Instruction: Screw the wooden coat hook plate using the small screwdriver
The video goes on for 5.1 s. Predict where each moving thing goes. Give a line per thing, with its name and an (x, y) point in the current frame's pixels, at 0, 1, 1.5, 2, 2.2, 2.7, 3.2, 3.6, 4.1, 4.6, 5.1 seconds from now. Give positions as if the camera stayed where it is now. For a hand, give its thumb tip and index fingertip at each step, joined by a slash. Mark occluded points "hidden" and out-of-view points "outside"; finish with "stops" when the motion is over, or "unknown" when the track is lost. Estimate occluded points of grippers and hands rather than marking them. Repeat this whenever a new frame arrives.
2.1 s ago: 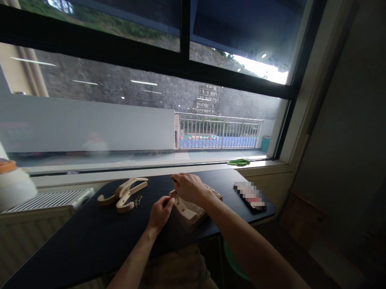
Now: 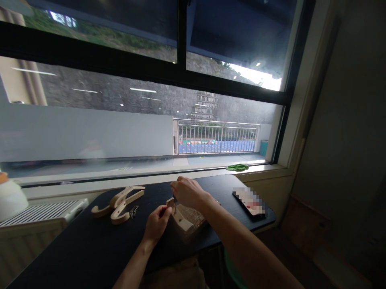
right hand: (173, 190)/(175, 191) (173, 187)/(175, 189) (169, 188)/(173, 189) (170, 191)/(174, 192) (170, 194)/(176, 192) (173, 191)/(178, 191) (170, 193)/(176, 190) (168, 193)/(175, 193) (171, 196)/(175, 193) (171, 194)/(173, 192) (171, 200)/(174, 195)

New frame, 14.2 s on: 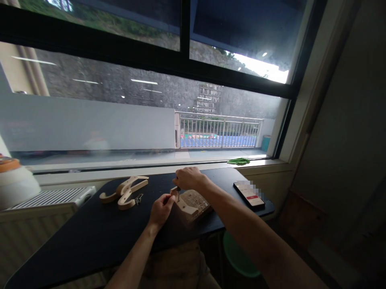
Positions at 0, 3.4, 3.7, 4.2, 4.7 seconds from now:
small screwdriver: (179, 190) (187, 191) (186, 191) (187, 190) (188, 187)
left hand: (175, 196)/(175, 199) (189, 209)/(184, 197) (190, 211)/(179, 197) (196, 220)/(177, 198) (193, 214)/(177, 189)
right hand: (174, 181)/(179, 179) (185, 180)/(187, 179) stops

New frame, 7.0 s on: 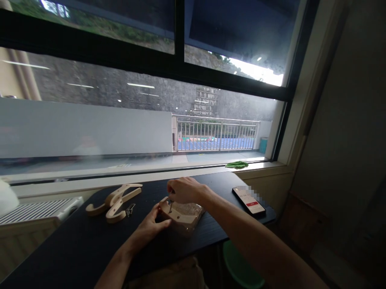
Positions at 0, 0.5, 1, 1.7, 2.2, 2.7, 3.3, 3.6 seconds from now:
left hand: (171, 219)/(170, 203) (169, 217)/(169, 203) (185, 230)/(159, 213) (169, 233)/(161, 214) (167, 206)/(168, 197) (166, 208)/(167, 199) stops
right hand: (172, 197)/(171, 193) (173, 197)/(174, 195) (173, 197)/(175, 195) (169, 197)/(173, 194) (164, 194)/(171, 192) (167, 193)/(167, 190) (167, 193)/(167, 190) (164, 195)/(163, 191)

